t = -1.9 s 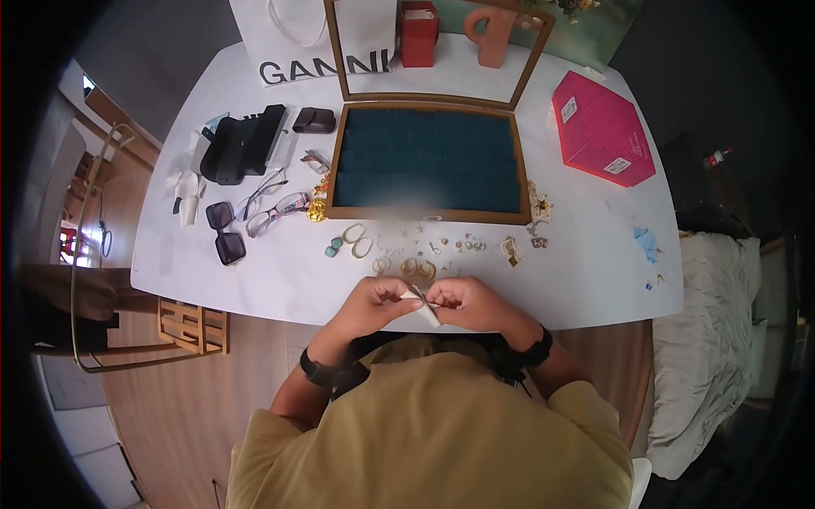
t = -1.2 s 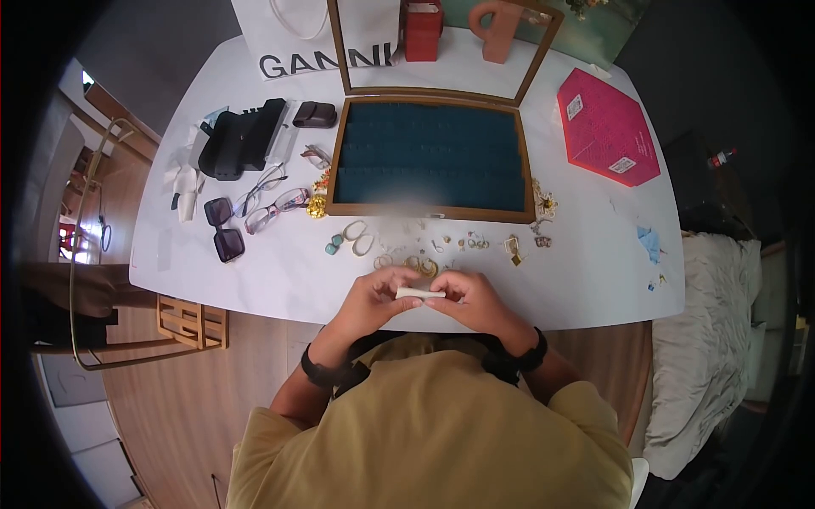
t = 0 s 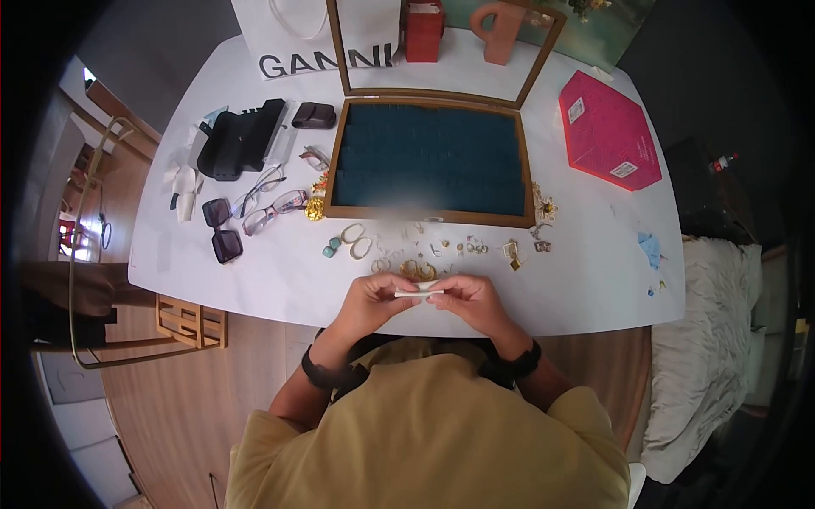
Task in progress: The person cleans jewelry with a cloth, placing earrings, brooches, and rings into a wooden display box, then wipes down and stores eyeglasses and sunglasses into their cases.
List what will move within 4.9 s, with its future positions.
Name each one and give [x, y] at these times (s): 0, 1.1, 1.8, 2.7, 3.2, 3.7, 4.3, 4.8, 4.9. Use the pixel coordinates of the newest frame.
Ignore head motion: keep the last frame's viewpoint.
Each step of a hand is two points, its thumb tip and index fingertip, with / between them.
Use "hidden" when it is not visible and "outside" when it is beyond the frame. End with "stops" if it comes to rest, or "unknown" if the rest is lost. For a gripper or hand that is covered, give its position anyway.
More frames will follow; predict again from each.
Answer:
folded white cleaning cloth: [419, 293] [430, 314] [449, 264] [553, 175] [535, 176] [473, 204] [475, 201] [485, 204] [485, 204]
gold diamond-shaped drop earring: [512, 249] [512, 249] [512, 249] [519, 245] [515, 238] [468, 185] [474, 191] stops
left hand: [413, 300]/[413, 295] [418, 309]/[417, 307] [418, 286]/[419, 268] [511, 251]/[509, 240] [509, 236]/[515, 229] [461, 185]/[465, 176] [462, 193]/[468, 182] [468, 201]/[475, 186] [468, 203]/[474, 189]
right hand: [435, 299]/[429, 291] [425, 317]/[423, 310] [445, 249]/[439, 251] [558, 173]/[545, 173] [538, 175]/[527, 175] [479, 211]/[471, 205] [480, 205]/[471, 198] stops

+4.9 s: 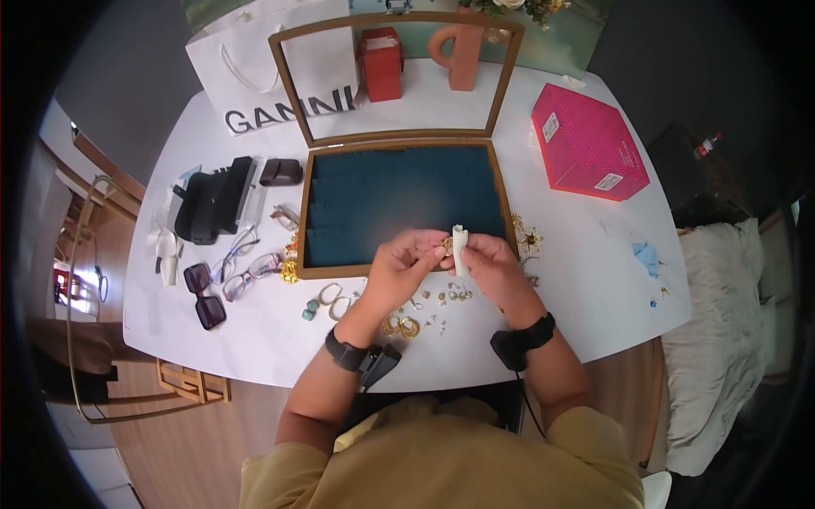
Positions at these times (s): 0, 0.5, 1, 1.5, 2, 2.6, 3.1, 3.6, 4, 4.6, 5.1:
folded white cleaning cloth: [460, 251] [456, 249] [453, 253] [449, 253] [454, 250] [451, 252] [443, 257] [450, 254] [449, 251] [450, 255] [450, 259]
gold diamond-shaped drop earring: [448, 247] [444, 245] [436, 247] [435, 252] [438, 252] [435, 250] [433, 263] [438, 263] [440, 262] [439, 269] [441, 271]
left hand: [440, 253]/[446, 237] [430, 245]/[432, 238] [426, 240]/[430, 232] [430, 243]/[436, 235] [425, 239]/[428, 233] [424, 239]/[426, 232] [431, 250]/[435, 242] [430, 243]/[435, 233] [437, 249]/[443, 235] [438, 256]/[446, 242] [437, 257]/[445, 239]
right hand: [459, 251]/[444, 246] [457, 250]/[444, 246] [454, 256]/[441, 247] [451, 255]/[438, 252] [455, 250]/[442, 249] [453, 255]/[442, 248] [446, 261]/[436, 257] [451, 255]/[439, 251] stops

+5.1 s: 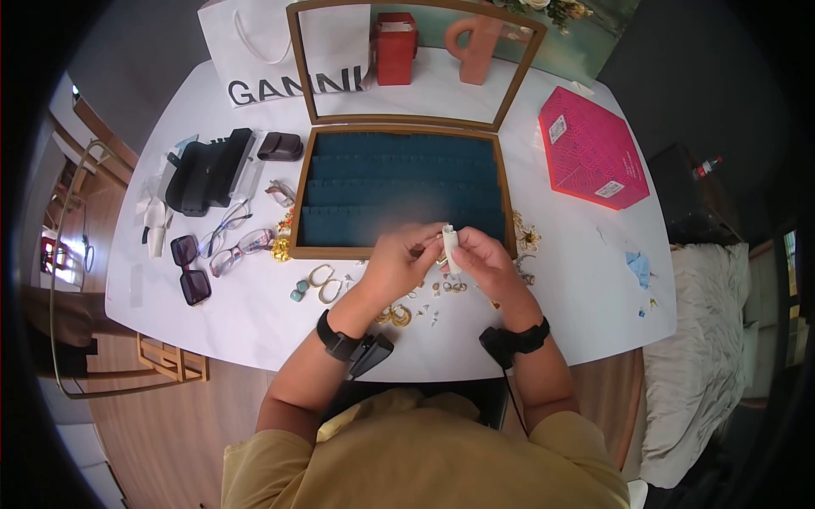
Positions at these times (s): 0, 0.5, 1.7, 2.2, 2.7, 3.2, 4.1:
folded white cleaning cloth: [451, 248] [455, 246] [447, 253] [446, 254] [439, 267] [460, 231] [456, 231]
gold diamond-shaped drop earring: [442, 260] [446, 256] [431, 242] [432, 242] [431, 241] [426, 230] hidden
left hand: [437, 246]/[446, 228] [441, 247]/[450, 232] [425, 230]/[434, 223] [427, 231]/[437, 224] [424, 227]/[434, 217] [422, 224]/[430, 214] [309, 202]/[312, 201]
right hand: [454, 249]/[442, 249] [458, 247]/[445, 248] [448, 261]/[450, 251] [446, 262]/[447, 251] [440, 271]/[441, 262] [467, 234]/[466, 233] [464, 236]/[462, 235]

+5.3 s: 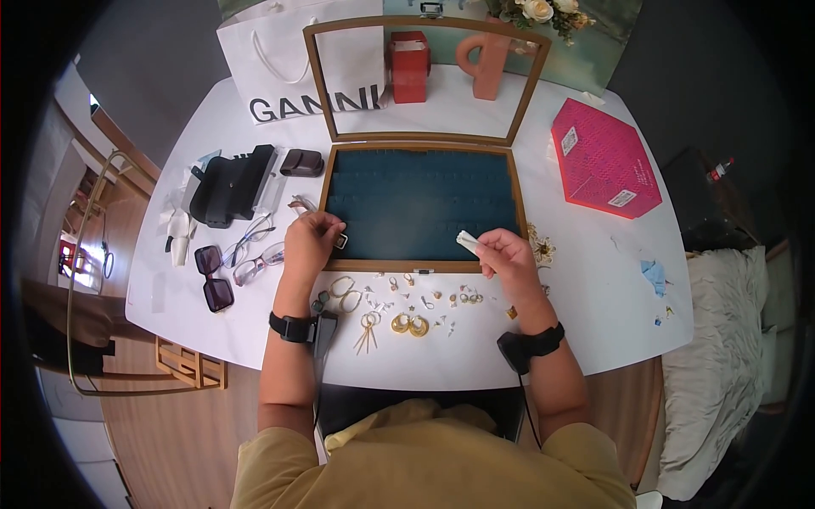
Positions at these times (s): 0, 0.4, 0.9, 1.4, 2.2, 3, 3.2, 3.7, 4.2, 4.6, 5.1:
folded white cleaning cloth: hidden [470, 244] [471, 243] [478, 236] [510, 224] [509, 224] [508, 224] [468, 266] [454, 267] [478, 243] [471, 258]
gold diamond-shaped drop earring: [512, 312] [512, 312] [512, 312] [512, 312] [512, 312] [508, 305] [506, 303] [477, 288] [449, 272] [443, 262] [451, 268]
left hand: [337, 227]/[334, 226] [332, 224]/[331, 222] [340, 234]/[325, 236] [345, 240]/[328, 237] [403, 243]/[397, 239] [510, 313]/[502, 302] [503, 305]/[499, 297] [454, 264]/[460, 256] [445, 257]/[455, 246] [441, 248]/[448, 238] [442, 259]/[452, 241]

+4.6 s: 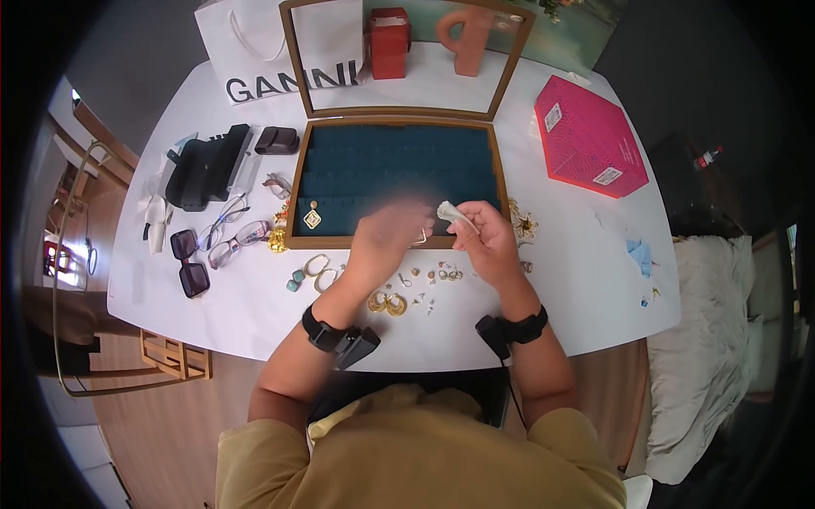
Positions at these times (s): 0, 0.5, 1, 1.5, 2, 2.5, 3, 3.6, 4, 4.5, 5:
folded white cleaning cloth: [456, 216] [448, 231] [458, 225] [452, 230] [440, 248] stops
gold diamond-shaped drop earring: [420, 237] [429, 243] [431, 242] [428, 244] [429, 235] [379, 228] [336, 222] [336, 222] [337, 217] [337, 216] [330, 211]
left hand: [417, 222]/[425, 212] [419, 233]/[430, 215] [428, 234]/[434, 216] [422, 233]/[428, 222] [420, 223]/[426, 215] [381, 200]/[385, 193] [333, 209]/[324, 206] [330, 209]/[322, 210] [331, 205]/[324, 209] [332, 202]/[322, 205] [340, 213]/[322, 211]
right hand: [456, 221]/[452, 215] [443, 234]/[449, 225] [449, 228]/[457, 222] [441, 238]/[449, 230] [431, 252]/[439, 242] stops

